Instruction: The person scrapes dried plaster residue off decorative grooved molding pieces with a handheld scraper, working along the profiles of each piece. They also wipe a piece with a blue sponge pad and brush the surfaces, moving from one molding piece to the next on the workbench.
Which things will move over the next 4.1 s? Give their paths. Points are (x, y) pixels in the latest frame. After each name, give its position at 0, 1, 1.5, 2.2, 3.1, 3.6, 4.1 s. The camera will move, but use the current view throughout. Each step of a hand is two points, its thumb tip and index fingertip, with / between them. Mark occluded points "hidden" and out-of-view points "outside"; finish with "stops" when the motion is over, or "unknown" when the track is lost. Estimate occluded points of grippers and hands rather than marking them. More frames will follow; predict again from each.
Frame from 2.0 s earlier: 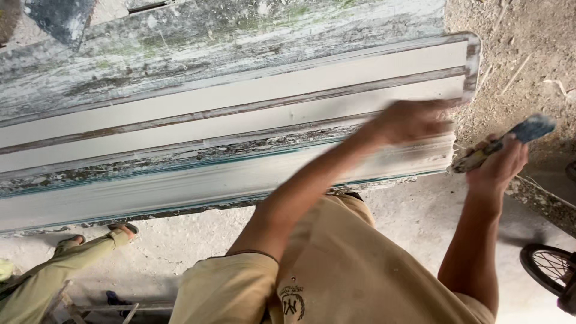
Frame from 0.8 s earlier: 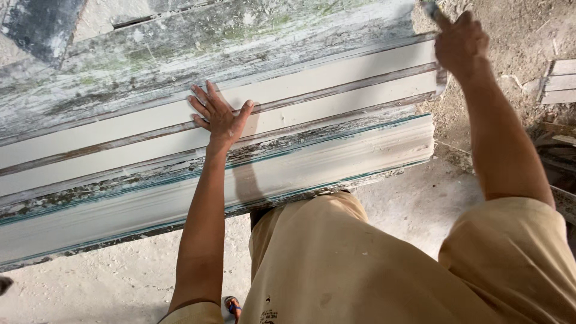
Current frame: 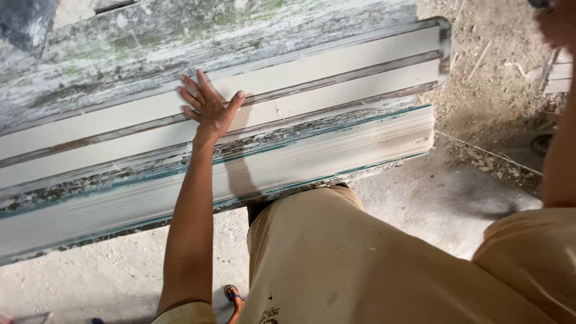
metal hand scraper: (542, 5) (469, 66) (456, 76) (455, 81) (403, 77) (396, 78) (390, 75)
long frame mold with two white plaster strips: (248, 101) (248, 101) (261, 106) (257, 107) (138, 123) (94, 130) (92, 128)
left hand: (245, 97)/(196, 74) (237, 97)/(187, 74) (238, 99)/(187, 73) (232, 90)/(185, 65) (114, 134)/(112, 146) (112, 132)/(122, 132) (96, 133)/(110, 137)
right hand: (519, 23)/(520, 16) (446, 90)/(447, 98) (439, 76)/(444, 72) (459, 60)/(452, 64) (396, 63)/(398, 61) (399, 61)/(386, 63) (379, 62)/(371, 58)

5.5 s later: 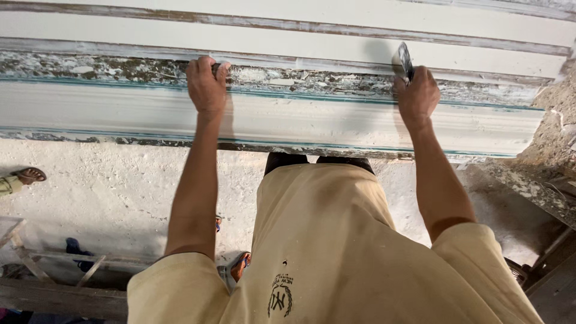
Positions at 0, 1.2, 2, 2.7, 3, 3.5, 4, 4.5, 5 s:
metal hand scraper: (407, 65) (304, 102) (325, 71) (372, 94) (418, 131) (455, 120) (457, 134) (438, 98) (365, 106)
long frame mold with two white plaster strips: (288, 25) (309, 21) stops
left hand: (229, 62)/(212, 62) (252, 87)/(245, 73) (274, 74)/(274, 49) (292, 65)/(265, 53) (403, 111)/(398, 79) (396, 112)/(382, 89) (422, 130)/(424, 107) (307, 92)/(282, 76) (326, 87)/(304, 67)
right hand: (396, 79)/(412, 78) (314, 121)/(312, 106) (339, 84)/(334, 72) (376, 105)/(380, 92) (413, 143)/(422, 133) (441, 133)/(455, 121) (442, 146)/(454, 133) (428, 108)/(448, 96) (376, 125)/(376, 121)

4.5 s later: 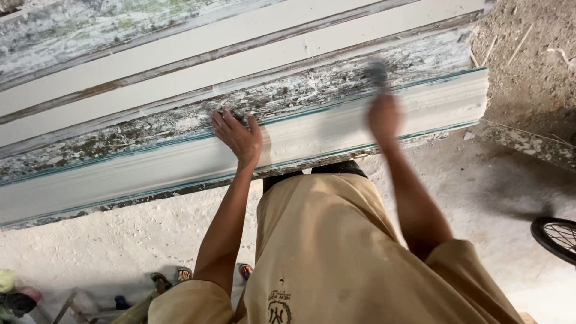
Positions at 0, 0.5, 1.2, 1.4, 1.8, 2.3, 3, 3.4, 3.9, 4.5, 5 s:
metal hand scraper: (379, 81) (315, 110) (439, 87) (480, 69) (538, 52) outside (510, 13) (483, 26) (489, 21) (488, 10) outside
long frame mold with two white plaster strips: (239, 49) (239, 49) (239, 49) (239, 49) (239, 49) (239, 49) (258, 55) (267, 41) (264, 36) (274, 22) (295, 17)
left hand: (250, 114)/(223, 107) (267, 105)/(241, 93) (275, 111)/(270, 98) (265, 110)/(254, 99) (252, 111)/(238, 100) (216, 101)/(212, 105) (192, 96)/(199, 100) (192, 80)/(199, 91) (188, 76)/(198, 81) stops
right hand: (374, 94)/(387, 77) (331, 125)/(333, 120) (447, 108)/(441, 95) (493, 73)/(492, 82) (543, 60)/(540, 68) (559, 42)/(557, 57) (486, 8)/(480, 15) outside/(471, 1) outside outside outside

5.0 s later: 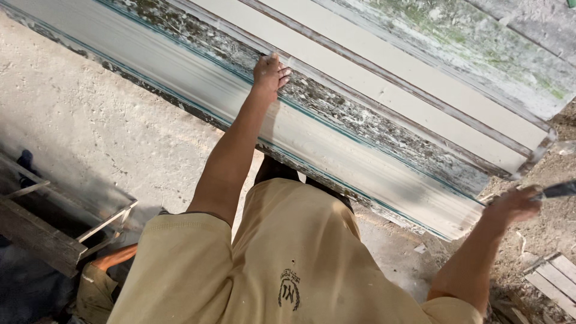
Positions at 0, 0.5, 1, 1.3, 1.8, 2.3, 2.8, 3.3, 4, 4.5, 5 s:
metal hand scraper: (544, 193) (447, 172) (326, 93) (247, 40) outside outside outside outside outside outside outside
long frame mold with two white plaster strips: (378, 70) (377, 72) outside stops
left hand: (278, 42)/(281, 53) (281, 53)/(283, 67) (233, 67)/(234, 82) (169, 88)/(173, 102) (68, 99)/(84, 111) outside outside outside outside outside outside
right hand: (549, 176)/(536, 181) (450, 181)/(454, 185) (330, 108)/(344, 105) (250, 53)/(263, 55) outside outside outside outside outside outside outside

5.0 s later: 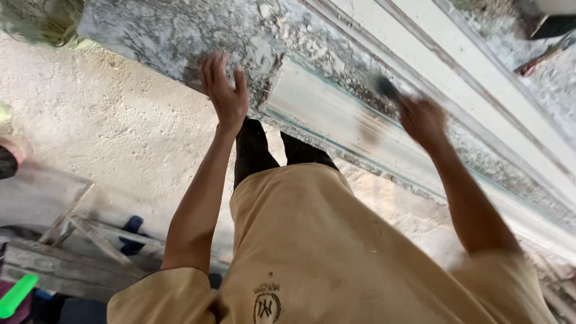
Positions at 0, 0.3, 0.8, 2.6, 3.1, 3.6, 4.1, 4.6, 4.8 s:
metal hand scraper: (392, 93) (312, 41) (395, 104) (374, 111) (349, 83) (219, 33) (170, 19) (158, 8) (95, 11)
left hand: (239, 69)/(227, 55) (241, 69)/(230, 55) (228, 79)/(216, 67) (258, 90)/(252, 75) (174, 76)/(159, 62) outside outside outside outside
right hand: (396, 101)/(397, 89) (332, 56)/(314, 41) (405, 113)/(402, 112) (386, 120)/(384, 128) (352, 90)/(346, 81) (225, 51)/(224, 28) (173, 33)/(174, 19) (168, 32)/(161, 16) (120, 17)/(127, 21)

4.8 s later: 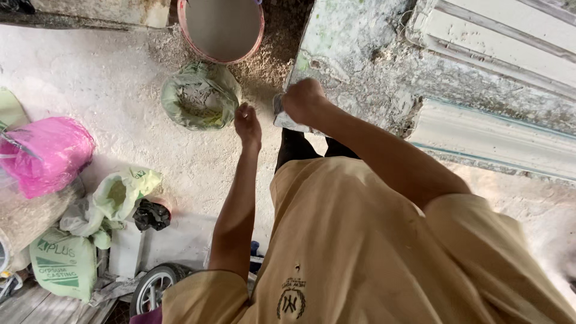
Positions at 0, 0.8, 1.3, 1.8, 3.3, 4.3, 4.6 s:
metal hand scraper: (280, 104) (411, 78) (425, 106) (357, 67) (377, 88) (324, 80) outside
left hand: (251, 99)/(245, 95) (361, 78)/(361, 49) (375, 70)/(374, 33) (327, 70)/(318, 54) (275, 94)/(268, 95) (256, 104)/(251, 100) (251, 102)/(247, 99)
right hand: (299, 104)/(298, 104) (421, 85)/(418, 78) (434, 118)/(436, 109) (376, 78)/(371, 67) (384, 96)/(386, 84) (333, 89)/(331, 75) (334, 8)/outside

